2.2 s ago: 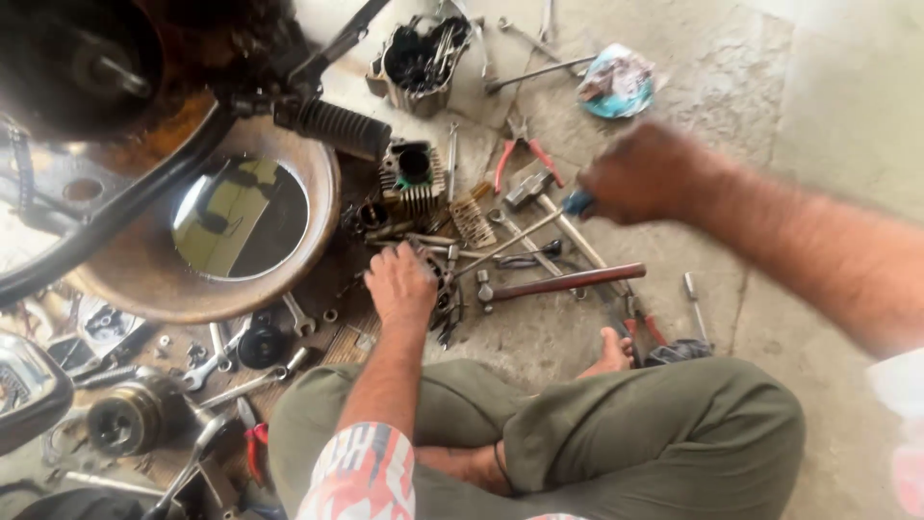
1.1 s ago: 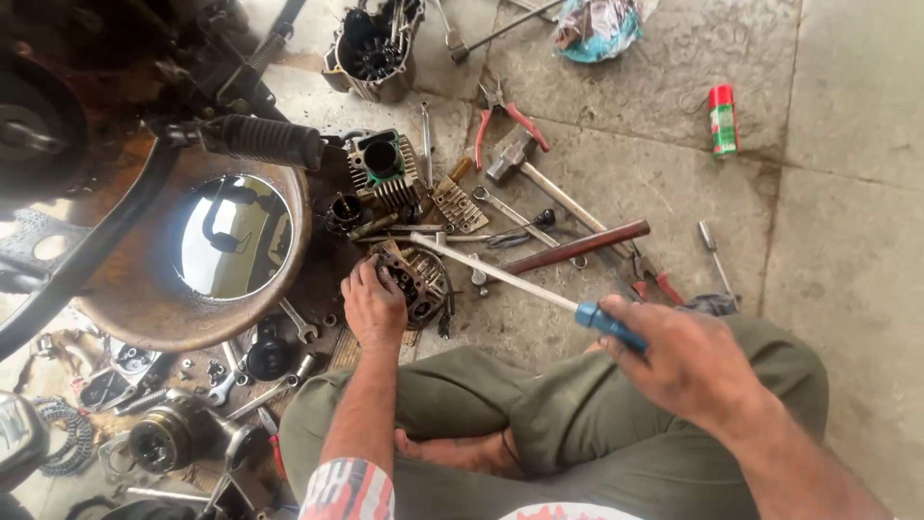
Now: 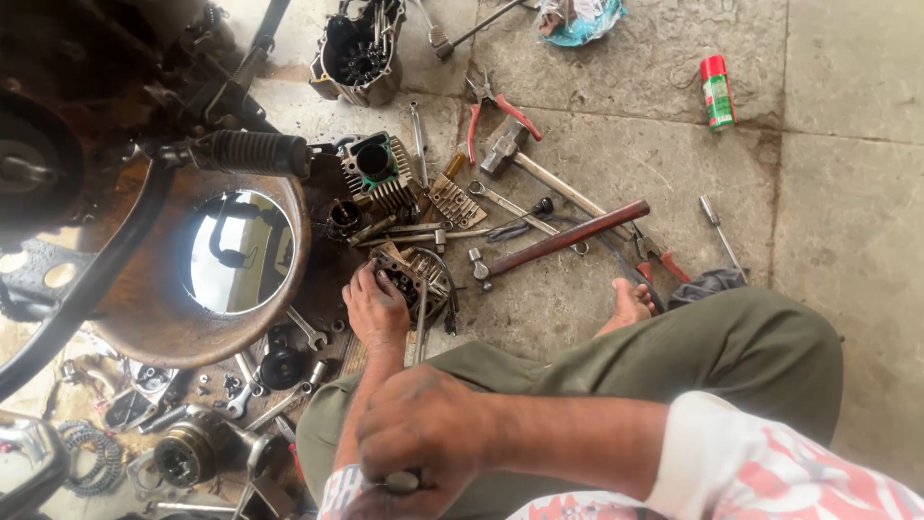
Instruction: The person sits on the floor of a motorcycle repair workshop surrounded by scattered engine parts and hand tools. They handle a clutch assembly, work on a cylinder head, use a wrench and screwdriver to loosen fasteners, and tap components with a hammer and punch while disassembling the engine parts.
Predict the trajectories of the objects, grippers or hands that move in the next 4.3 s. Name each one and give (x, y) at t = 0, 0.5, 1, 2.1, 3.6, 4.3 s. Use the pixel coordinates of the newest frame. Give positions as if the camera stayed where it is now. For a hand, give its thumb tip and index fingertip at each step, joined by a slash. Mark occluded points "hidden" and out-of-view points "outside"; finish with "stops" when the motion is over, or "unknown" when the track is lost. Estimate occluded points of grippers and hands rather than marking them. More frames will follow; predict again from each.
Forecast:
long screwdriver with blue handle: (419, 354) (415, 329) (325, 431) (358, 383) (314, 400) (330, 389)
ball-peen hammer with reddish wooden handle: (559, 238) (559, 238) (559, 238) (710, 287) (427, 471) (446, 422)
engine cylinder head: (410, 285) (411, 283) (395, 303) stops
left hand: (380, 273)/(373, 262) (395, 283)/(375, 253) (300, 415)/(304, 362) (392, 361)/(369, 373) (323, 377)/(308, 385) (346, 365)/(322, 386)
right hand: (372, 508)/(395, 471) (338, 464)/(366, 444) (331, 447)/(275, 355) (711, 330)/(658, 336) (512, 508)/(499, 489) (502, 515)/(502, 474)

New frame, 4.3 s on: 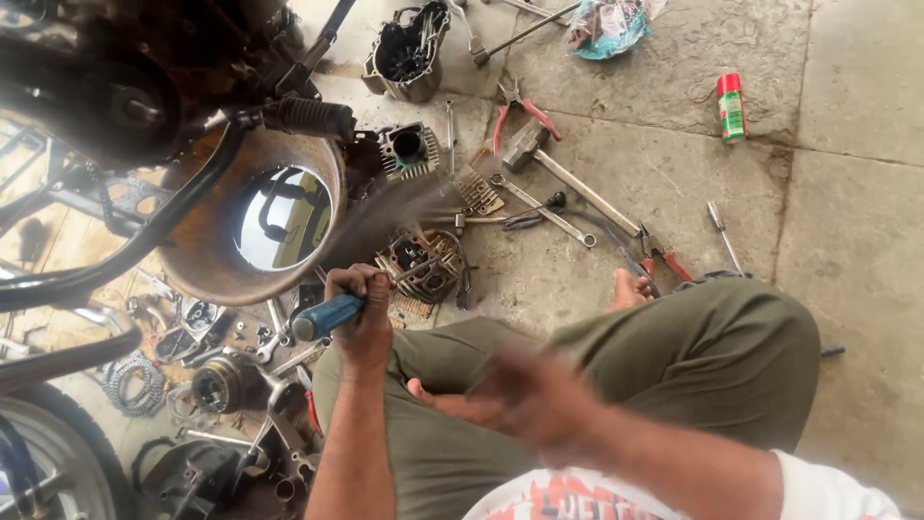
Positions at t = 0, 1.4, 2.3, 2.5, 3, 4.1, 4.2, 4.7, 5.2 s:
long screwdriver with blue handle: (361, 299) (302, 329) (362, 292) (368, 287) (408, 288) (406, 259) (407, 259) (370, 269) (363, 281)
ball-peen hammer with reddish wooden handle: (455, 311) (610, 202) (575, 223) (574, 223) (568, 226) (570, 224) stops
left hand: (376, 282)/(355, 295) (294, 322)/(278, 344) (381, 264)/(362, 282) (387, 260)/(367, 277) (439, 269)/(424, 275) (436, 246)/(414, 251) (435, 245)/(413, 251) (391, 249)/(374, 257) (385, 259)/(364, 270)
right hand: (492, 386)/(496, 363) (608, 240)/(598, 237) (567, 249)/(559, 251) (566, 248)/(558, 251) (560, 251)/(553, 254) (560, 252)/(552, 253) (561, 253)/(552, 254) (560, 254)/(552, 256) (568, 270)/(556, 262)

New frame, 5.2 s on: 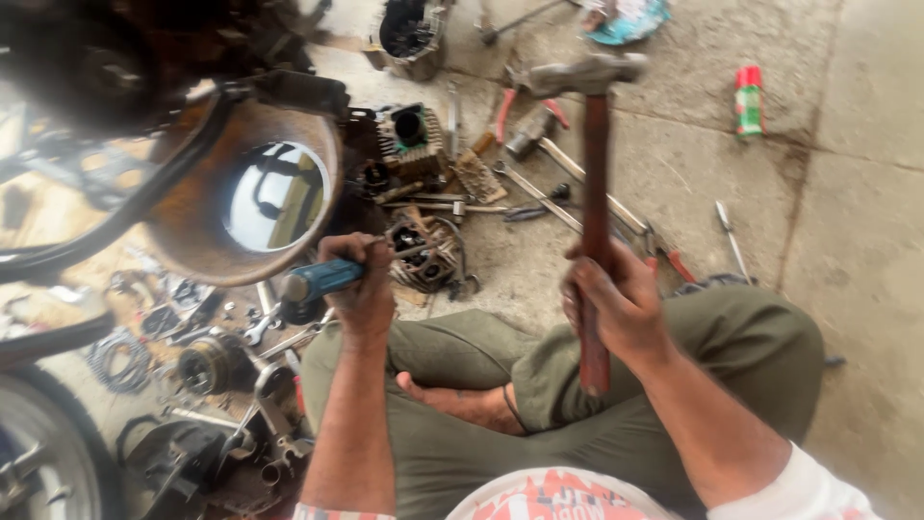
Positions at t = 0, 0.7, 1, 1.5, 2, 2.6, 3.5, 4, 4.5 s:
long screwdriver with blue handle: (361, 267) (360, 265) (350, 309) (315, 304) (352, 281) (367, 269) (376, 245) (377, 256) (389, 322)
ball-peen hammer with reddish wooden handle: (595, 224) (710, 212) (472, 315) (598, 208) (597, 222) (594, 223) (575, 228) (696, 189) (569, 251)
left hand: (385, 244)/(362, 255) (378, 240)/(358, 256) (352, 281)/(332, 289) (309, 285)/(287, 301) (369, 251)/(345, 266) (396, 236)/(373, 252) (392, 220)/(373, 232) (385, 229)/(368, 246) (376, 295)/(360, 306)
right hand: (582, 267)/(568, 257) (615, 301)/(595, 292) (504, 363)/(493, 345) (589, 235)/(578, 231) (586, 219)/(573, 231) (584, 224)/(568, 231) (570, 286)/(551, 262) (652, 258)/(634, 244) (576, 311)/(562, 290)

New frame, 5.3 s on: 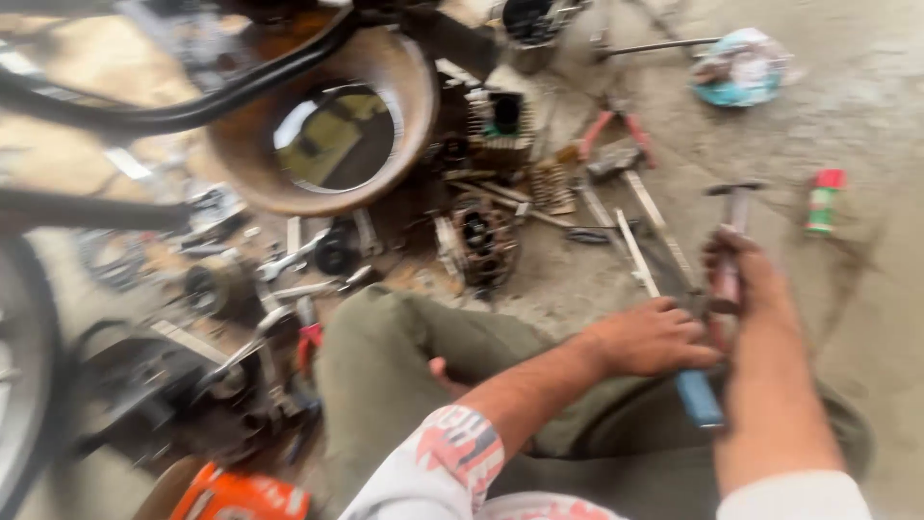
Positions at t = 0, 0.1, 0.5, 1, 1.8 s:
long screwdriver with blue handle: (666, 318) (670, 324) (681, 296) (658, 208) hidden
ball-peen hammer with reddish wooden handle: (729, 260) (733, 247) (749, 249) (774, 247) (774, 247)
engine cylinder head: (476, 243) (476, 243) (476, 243) (476, 243) (504, 227)
left hand: (687, 357)/(720, 363) (684, 362)/(713, 371) (706, 329)/(719, 318) (572, 255)/(580, 226) (500, 215)/(475, 191)
right hand: (725, 231)/(718, 242) (725, 232)/(716, 244) (734, 250)/(751, 253) (656, 224)/(664, 223) (619, 182)/(619, 176)

